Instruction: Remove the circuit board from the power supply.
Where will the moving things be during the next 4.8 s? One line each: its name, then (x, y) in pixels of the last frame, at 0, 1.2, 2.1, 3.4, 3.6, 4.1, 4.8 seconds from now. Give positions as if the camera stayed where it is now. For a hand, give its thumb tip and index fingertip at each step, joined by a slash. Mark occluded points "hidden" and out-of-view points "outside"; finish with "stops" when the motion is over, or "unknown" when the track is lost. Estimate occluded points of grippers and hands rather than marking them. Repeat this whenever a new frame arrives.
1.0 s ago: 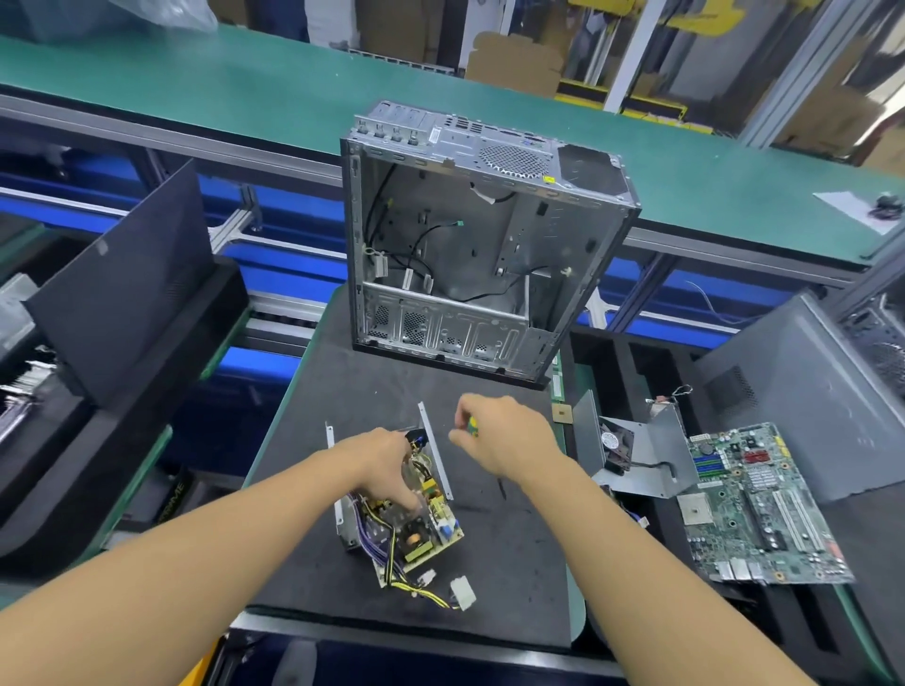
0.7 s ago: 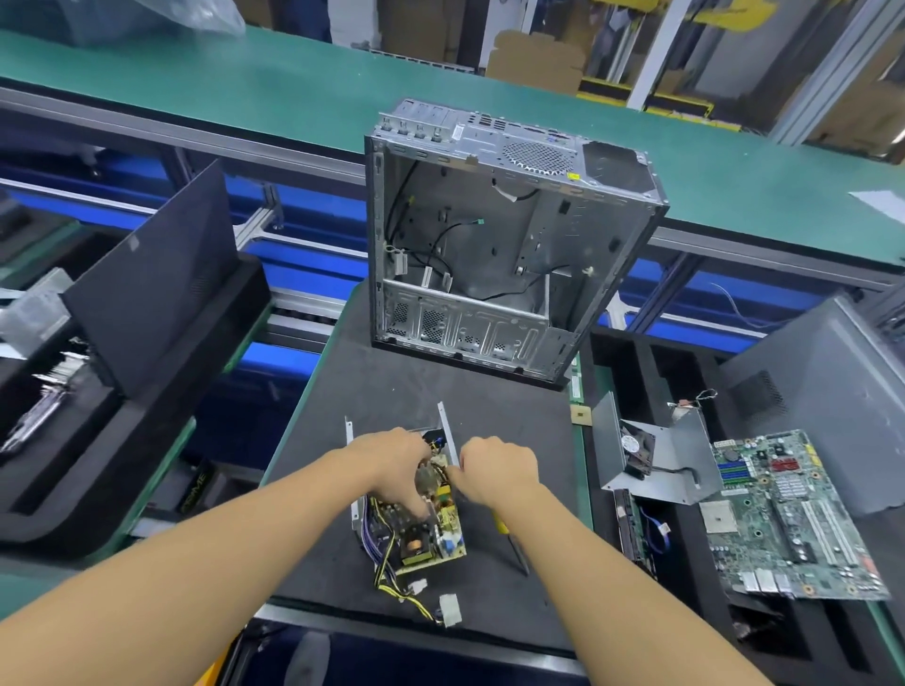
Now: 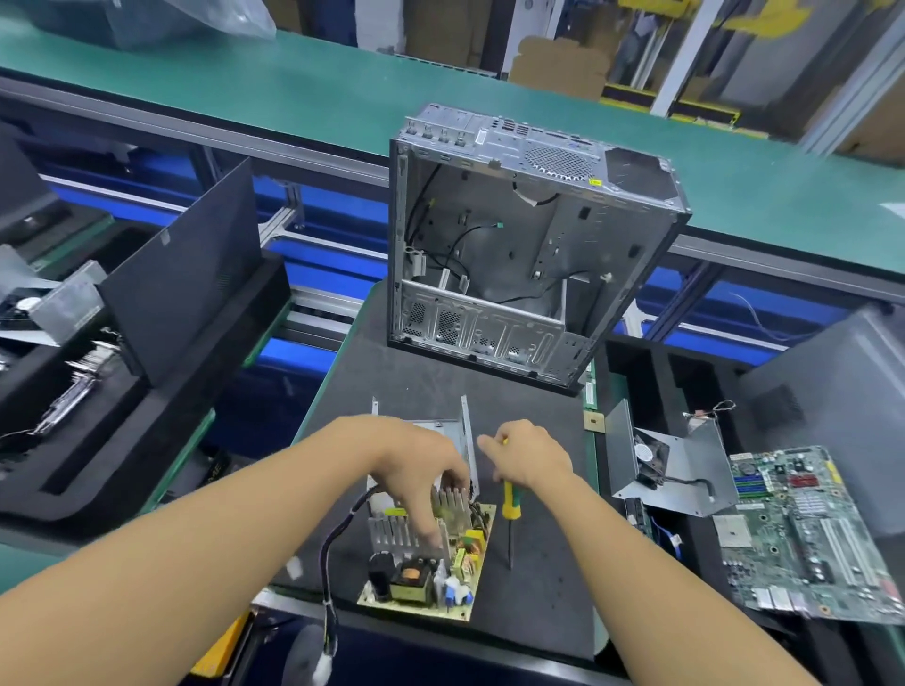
yellow power supply circuit board with wires: (428, 559) (500, 371) (639, 349) (714, 361) (677, 371) (640, 388) (636, 392)
green and yellow screwdriver: (511, 506) (511, 467) (525, 494) stops
left hand: (446, 539)/(461, 495) (491, 348)/(499, 358) (639, 336)/(610, 360) (727, 398)/(721, 424) (639, 378)/(649, 383) (606, 378)/(622, 380) (596, 387)/(599, 392)
right hand: (487, 438)/(494, 461) (516, 493)/(524, 487) (621, 392)/(644, 367) (730, 347)/(764, 374) (684, 354)/(719, 365) (636, 370)/(669, 371) (637, 362)/(672, 376)

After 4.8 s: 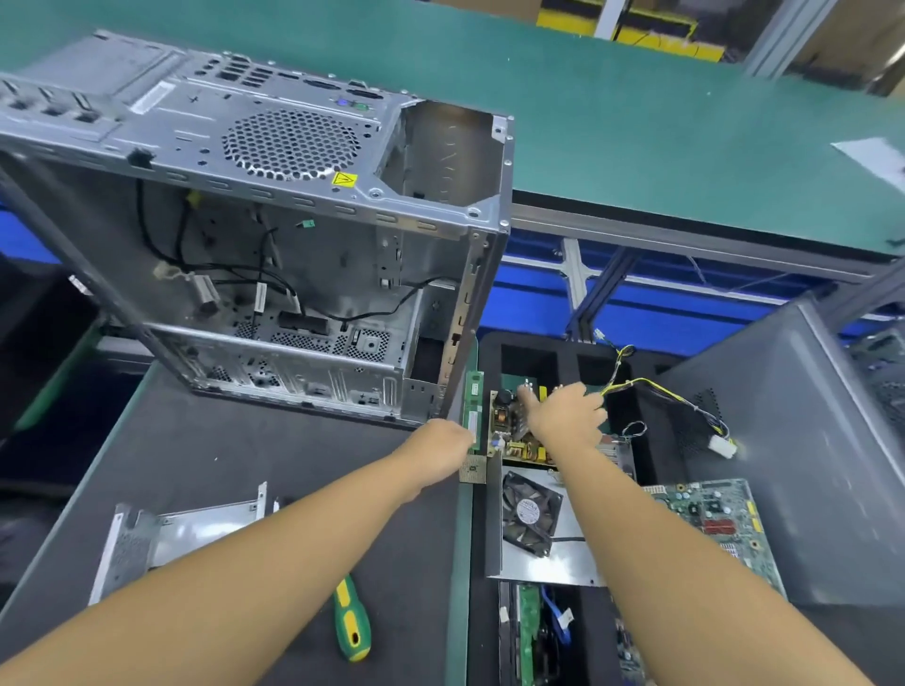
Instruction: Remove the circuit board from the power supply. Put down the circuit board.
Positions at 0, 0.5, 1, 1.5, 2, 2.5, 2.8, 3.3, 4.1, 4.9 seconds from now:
yellow power supply circuit board with wires: (523, 429) (533, 430) (533, 430) (533, 430) (533, 430) (522, 412) (531, 411) (530, 406) (365, 538) (390, 532)
green and yellow screwdriver: (348, 608) (348, 608) (357, 560) (415, 593) (350, 567) (357, 566) (357, 566) (344, 574) (247, 554) (275, 618)
grey metal power supply base tray: (184, 545) (184, 545) (204, 593) (318, 587) (183, 531) (192, 528) stops
left hand: (462, 439)/(465, 446) (320, 452)/(322, 439) (152, 542)/(154, 539) (279, 519)/(276, 528) (146, 488)/(142, 481) (310, 414)/(316, 425) (352, 457)/(347, 456) (356, 549)/(340, 549) (277, 512)/(252, 518) (289, 571)/(277, 578)
right hand: (527, 385)/(572, 398) (364, 488)/(389, 480) (358, 564)/(382, 548) (416, 583)/(420, 592) (337, 546)/(381, 548) (512, 408)/(552, 413) (511, 406)/(567, 417) (522, 398)/(556, 419) (337, 533)/(402, 535) (281, 577)/(289, 584)

